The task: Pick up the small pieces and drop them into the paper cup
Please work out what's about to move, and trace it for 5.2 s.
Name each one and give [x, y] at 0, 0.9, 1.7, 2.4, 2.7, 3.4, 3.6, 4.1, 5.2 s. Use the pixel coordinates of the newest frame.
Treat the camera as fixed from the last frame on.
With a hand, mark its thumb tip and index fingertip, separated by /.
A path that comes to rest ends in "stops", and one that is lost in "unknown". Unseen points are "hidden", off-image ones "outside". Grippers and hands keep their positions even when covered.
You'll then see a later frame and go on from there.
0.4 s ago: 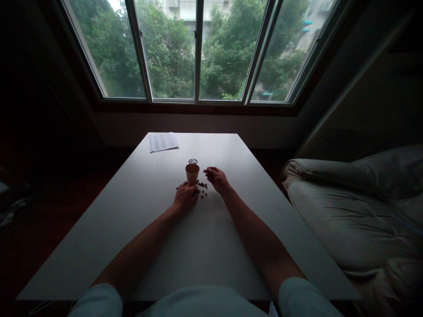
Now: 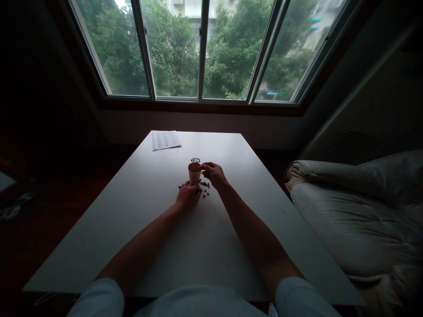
left hand: [200, 192]/[200, 192] [200, 193]/[201, 193] [197, 181]/[197, 181] [191, 171]/[190, 169] [192, 170]/[192, 168] [197, 184]/[198, 184] [200, 188]/[201, 188] [198, 187]/[199, 187] [202, 183]/[202, 184]
right hand: [202, 165]/[203, 165] [205, 166]/[204, 164] [208, 175]/[205, 175] stops

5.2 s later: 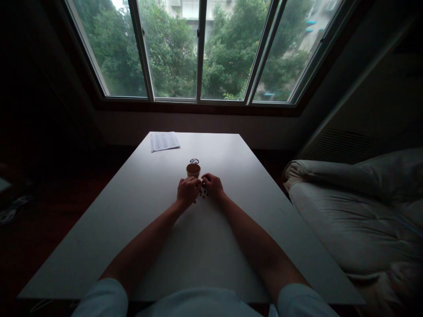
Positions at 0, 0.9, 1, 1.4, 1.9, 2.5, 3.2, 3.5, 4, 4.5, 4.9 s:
bunch of small dark pieces: [201, 193] [201, 193] [201, 193] [201, 193] [201, 193] [201, 193] [201, 193] [201, 193] [201, 193] [199, 184] [197, 186]
left hand: [200, 184]/[201, 185] [190, 170]/[187, 169] [189, 171]/[188, 169] [190, 171]/[191, 169] [191, 172]/[193, 166] [204, 193]/[205, 194] [204, 195]/[204, 196] [202, 188]/[204, 189] [199, 187]/[200, 186] [207, 196]/[212, 194] [208, 199]/[212, 199]
right hand: [204, 178]/[202, 178] [204, 178]/[202, 179] [204, 178]/[202, 178] [204, 178]/[202, 178] [204, 178]/[202, 179] [211, 173]/[208, 174] stops

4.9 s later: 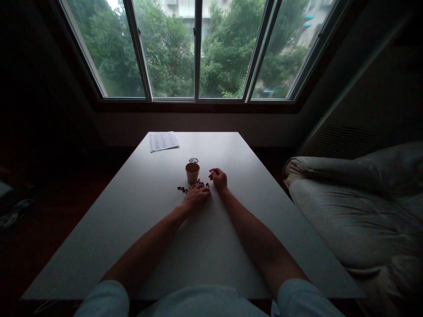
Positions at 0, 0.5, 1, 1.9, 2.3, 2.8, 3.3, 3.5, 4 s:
bunch of small dark pieces: [197, 184] [193, 187] [198, 185] [198, 192] [198, 192] [198, 192] [193, 192] stops
left hand: [209, 197]/[212, 197] [209, 200]/[216, 198] [206, 194]/[215, 189] [194, 175]/[199, 168] [190, 175]/[193, 166] [177, 181]/[178, 181] [185, 184]/[185, 184] [188, 184]/[187, 184] [186, 183]/[187, 179]
right hand: [212, 171]/[210, 171] [213, 171]/[210, 172] [212, 172]/[210, 172] [212, 172]/[209, 173] [205, 178]/[203, 176] [200, 184]/[197, 180] [199, 184]/[196, 183] [199, 183]/[196, 183] [201, 181]/[199, 181]

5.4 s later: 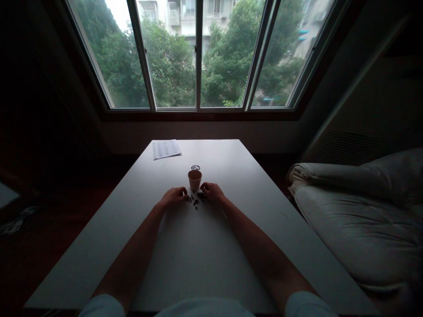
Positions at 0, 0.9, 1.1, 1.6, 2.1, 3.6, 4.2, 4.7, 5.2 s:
left hand: [188, 197]/[187, 196] [197, 206]/[193, 197] [193, 198]/[189, 196] [191, 195]/[196, 191] [191, 197]/[197, 191] [190, 202]/[195, 196] [194, 202]/[195, 194] [190, 197]/[193, 192] [188, 197]/[191, 194]
right hand: [203, 189]/[201, 189] [209, 201]/[204, 193] [207, 199]/[204, 191] [197, 201]/[196, 194] [207, 193]/[204, 192] [204, 197]/[201, 193] [205, 198]/[203, 190] [205, 195]/[202, 192] [204, 195]/[201, 194]

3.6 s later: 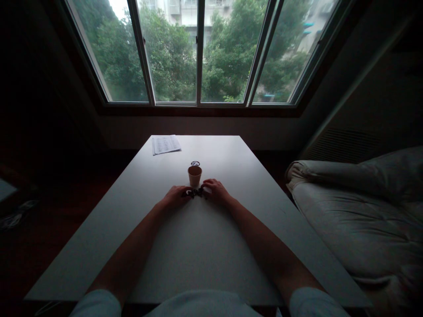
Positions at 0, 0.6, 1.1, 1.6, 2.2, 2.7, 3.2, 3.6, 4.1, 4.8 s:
left hand: [189, 198]/[194, 191] [194, 197]/[194, 189] [189, 192]/[193, 188] [188, 192]/[191, 190] [189, 194]/[192, 186] [184, 197]/[191, 190] [185, 196]/[188, 195] [190, 194]/[190, 193] [181, 173]/[180, 173] [182, 180]/[186, 180]
right hand: [204, 193]/[201, 188] [204, 194]/[202, 186] [205, 190]/[202, 188] [204, 190]/[201, 190] [206, 179]/[204, 178] [212, 171]/[210, 170] [207, 173]/[205, 172] [210, 172]/[208, 172] [210, 172]/[208, 173] [205, 172]/[202, 172]

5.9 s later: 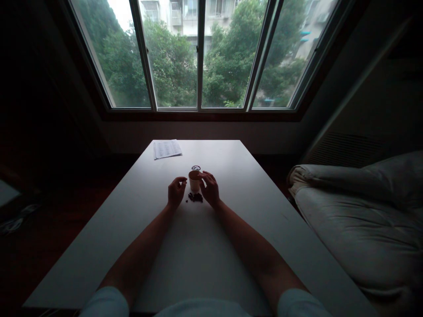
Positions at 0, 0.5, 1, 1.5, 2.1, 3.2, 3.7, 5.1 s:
small dark piece: [204, 195] [204, 195] [204, 195] [204, 195] [204, 195] [206, 182] [204, 176] hidden
left hand: [185, 182]/[186, 180] [185, 182]/[187, 180] [192, 187]/[193, 175] [193, 190]/[196, 176] [190, 188]/[193, 177] [186, 190]/[189, 189] [186, 190]/[189, 189] [186, 188]/[186, 180]
right hand: [202, 181]/[197, 177] [213, 177]/[210, 175] [210, 180]/[208, 180] [210, 180]/[207, 179] [206, 185]/[203, 185] [207, 181]/[207, 181] [208, 175]/[207, 173] [200, 187]/[201, 179]

